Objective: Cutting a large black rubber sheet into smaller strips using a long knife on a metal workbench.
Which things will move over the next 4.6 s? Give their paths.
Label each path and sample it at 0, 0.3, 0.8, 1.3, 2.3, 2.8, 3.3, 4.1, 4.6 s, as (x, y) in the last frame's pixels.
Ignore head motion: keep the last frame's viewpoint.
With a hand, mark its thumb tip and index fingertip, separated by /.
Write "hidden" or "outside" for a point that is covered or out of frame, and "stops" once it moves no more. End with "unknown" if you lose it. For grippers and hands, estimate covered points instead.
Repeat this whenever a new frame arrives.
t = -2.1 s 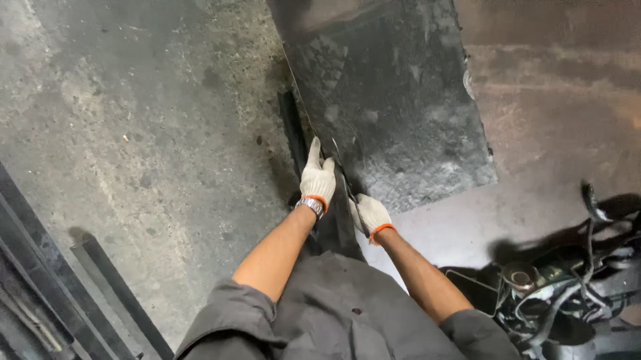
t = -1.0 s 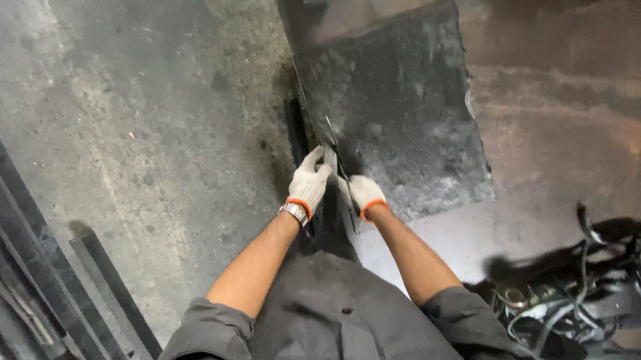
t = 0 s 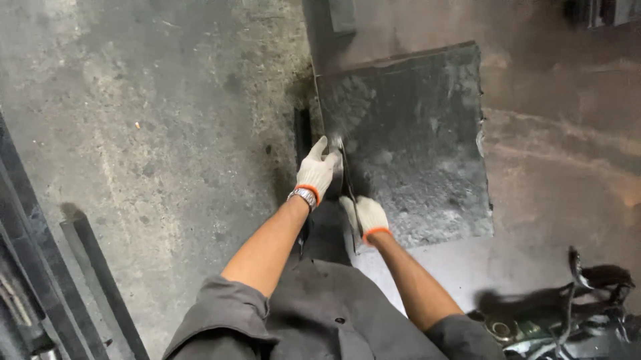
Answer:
large black rubber sheet: (409, 148) (409, 148) (409, 148) (409, 148) (409, 148) (409, 148) (409, 148) (409, 148) (480, 169)
long-bladed shears: (348, 180) (346, 157) (341, 160) (343, 141) (340, 126) (341, 115) (381, 171) (402, 220) (412, 258)
black rubber strip: (332, 190) (331, 185) (327, 181) (327, 167) (324, 154) (321, 140) (371, 45) outside outside
left hand: (337, 154)/(322, 139) (334, 156)/(324, 140) (330, 133)/(316, 115) (333, 131)/(323, 115) (327, 117)/(320, 100) (332, 112)/(324, 102) (387, 5)/outside (382, 171)/(368, 158) (393, 186)/(378, 193)
right hand: (342, 198)/(354, 208) (343, 176)/(352, 184) (338, 184)/(349, 190) (341, 161)/(350, 173) (337, 146)/(346, 160) (337, 140)/(346, 148) (378, 192)/(387, 200) (392, 240)/(395, 253) (399, 275)/(396, 285)

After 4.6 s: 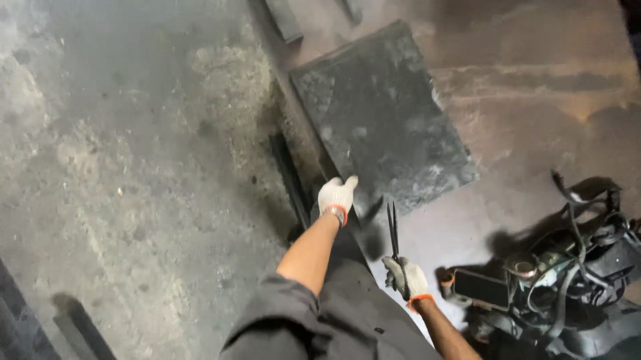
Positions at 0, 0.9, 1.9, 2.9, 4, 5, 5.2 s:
large black rubber sheet: (381, 125) (377, 129) (373, 162) (375, 159) (373, 151) (376, 144) (376, 144)
long-bladed shears: (394, 238) (402, 256) (370, 252) (362, 249) (347, 227) (341, 210) (342, 208)
left hand: (354, 175)/(344, 185) (351, 168)/(341, 175) (354, 236)/(345, 234) (342, 226)/(325, 208) (334, 207)/(316, 189) (331, 194)/(313, 177) (330, 192)/(312, 175)
right hand: (385, 257)/(386, 268) (406, 279)/(411, 292) (366, 267)/(382, 286) (363, 266)/(373, 273) (350, 248)/(359, 252) (347, 231)/(353, 234) (348, 229)/(354, 232)

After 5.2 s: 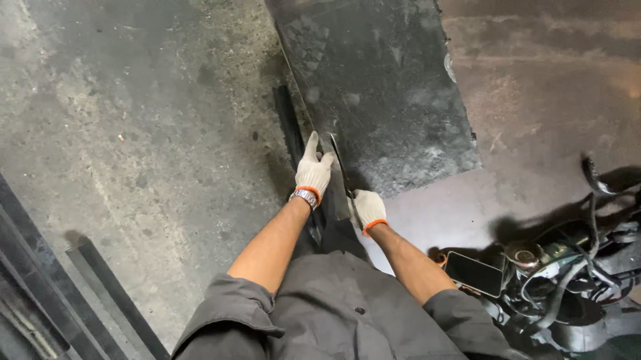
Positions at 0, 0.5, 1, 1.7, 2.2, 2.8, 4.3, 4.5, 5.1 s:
long-bladed shears: (343, 172) (340, 154) (346, 157) (338, 145) (340, 158) (340, 162) (329, 123) (326, 121) (325, 119)
black rubber strip: (338, 192) (337, 184) (337, 187) (328, 181) (327, 178) (323, 172) (312, 150) (310, 147) (308, 139)
left hand: (329, 154)/(311, 133) (333, 157)/(320, 137) (331, 129)/(313, 111) (327, 151)/(313, 133) (324, 138)/(306, 119) (321, 139)/(305, 123) (313, 102)/(295, 84) (306, 85)/(288, 64) (304, 88)/(290, 65)
right hand: (347, 196)/(353, 199) (354, 179)/(356, 195) (347, 177)/(356, 184) (339, 167)/(348, 174) (340, 181)/(351, 185) (337, 183)/(352, 193) (328, 147)/(339, 153) (326, 145)/(339, 150) (322, 143)/(338, 154)

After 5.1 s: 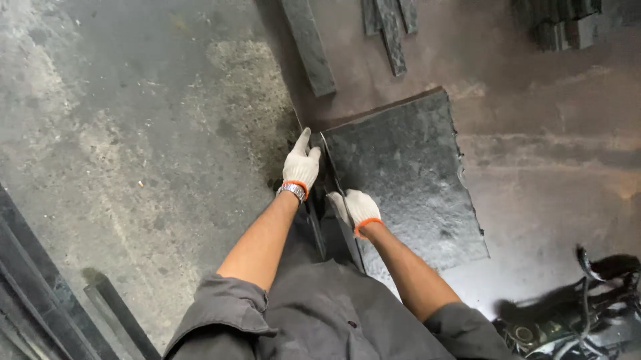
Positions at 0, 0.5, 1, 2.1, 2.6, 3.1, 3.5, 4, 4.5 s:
large black rubber sheet: (405, 185) (405, 185) (405, 185) (405, 185) (379, 173) (380, 177) (385, 174) (389, 177) (392, 173)
long-bladed shears: (334, 173) (327, 157) (339, 175) (380, 204) (382, 259) (400, 286) (394, 286) (378, 270) (373, 265)
black rubber strip: (317, 190) (315, 182) (306, 135) hidden hidden hidden hidden hidden hidden
left hand: (316, 146)/(305, 127) (318, 144)/(307, 128) (304, 108)/(306, 85) (344, 222)/(339, 215) (361, 213)/(352, 226) (358, 207)/(348, 223) (362, 235)/(355, 238) (363, 248)/(352, 247) (361, 249)/(348, 246)
right hand: (330, 195)/(345, 205) (328, 179)/(338, 185) (342, 196)/(353, 201) (371, 228)/(384, 236) (377, 281)/(386, 288) (399, 314)/(411, 319) (397, 316)/(412, 319) (374, 291)/(387, 305) (370, 288)/(385, 294)

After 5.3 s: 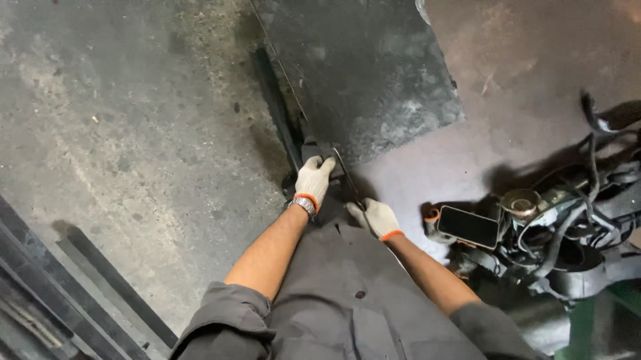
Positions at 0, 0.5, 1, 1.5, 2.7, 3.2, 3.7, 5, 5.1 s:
large black rubber sheet: (363, 72) (362, 59) (364, 50) (370, 18) stops
long-bladed shears: (350, 183) (348, 169) (341, 164) (339, 145) (336, 149) (333, 124) (328, 126) (324, 120) (323, 117)
black rubber strip: hidden hidden (336, 160) (335, 161) (330, 165) (327, 159) (318, 152) (313, 136) (313, 133)
left hand: (332, 159)/(322, 159) (339, 159)/(326, 146) (333, 149)/(311, 127) (333, 152)/(316, 134) (323, 127)/(303, 108) (322, 121)/(306, 106) (310, 100)/(290, 82) (303, 85)/(283, 66) (304, 87)/(284, 68)
right hand: (350, 207)/(366, 213) (345, 189)/(356, 194) (343, 190)/(353, 193) (345, 170)/(353, 180) (341, 172)/(348, 175) (336, 145)/(345, 156) (330, 151)/(339, 156) (327, 142)/(338, 146) (328, 142)/(338, 147)

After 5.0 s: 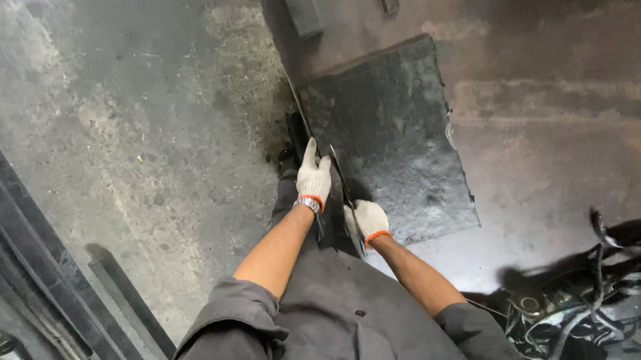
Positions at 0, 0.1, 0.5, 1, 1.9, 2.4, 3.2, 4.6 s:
long-bladed shears: (343, 184) (342, 180) (345, 184) (341, 168) (340, 147) (337, 152) (334, 136) (379, 180)
black rubber strip: (332, 198) (332, 195) (330, 192) (326, 184) (328, 171) (324, 172) (325, 161) hidden
left hand: (327, 155)/(311, 136) (328, 156)/(312, 138) (328, 157)/(314, 141) (325, 143)/(308, 127) (329, 146)/(315, 126) (325, 128)/(307, 110) (327, 130)/(313, 110) outside
right hand: (344, 204)/(354, 208) (344, 204)/(354, 209) (343, 201)/(356, 209) (340, 192)/(352, 196) (339, 177)/(350, 181) (337, 179)/(348, 183) (333, 164)/(346, 170) (378, 203)/(389, 212)

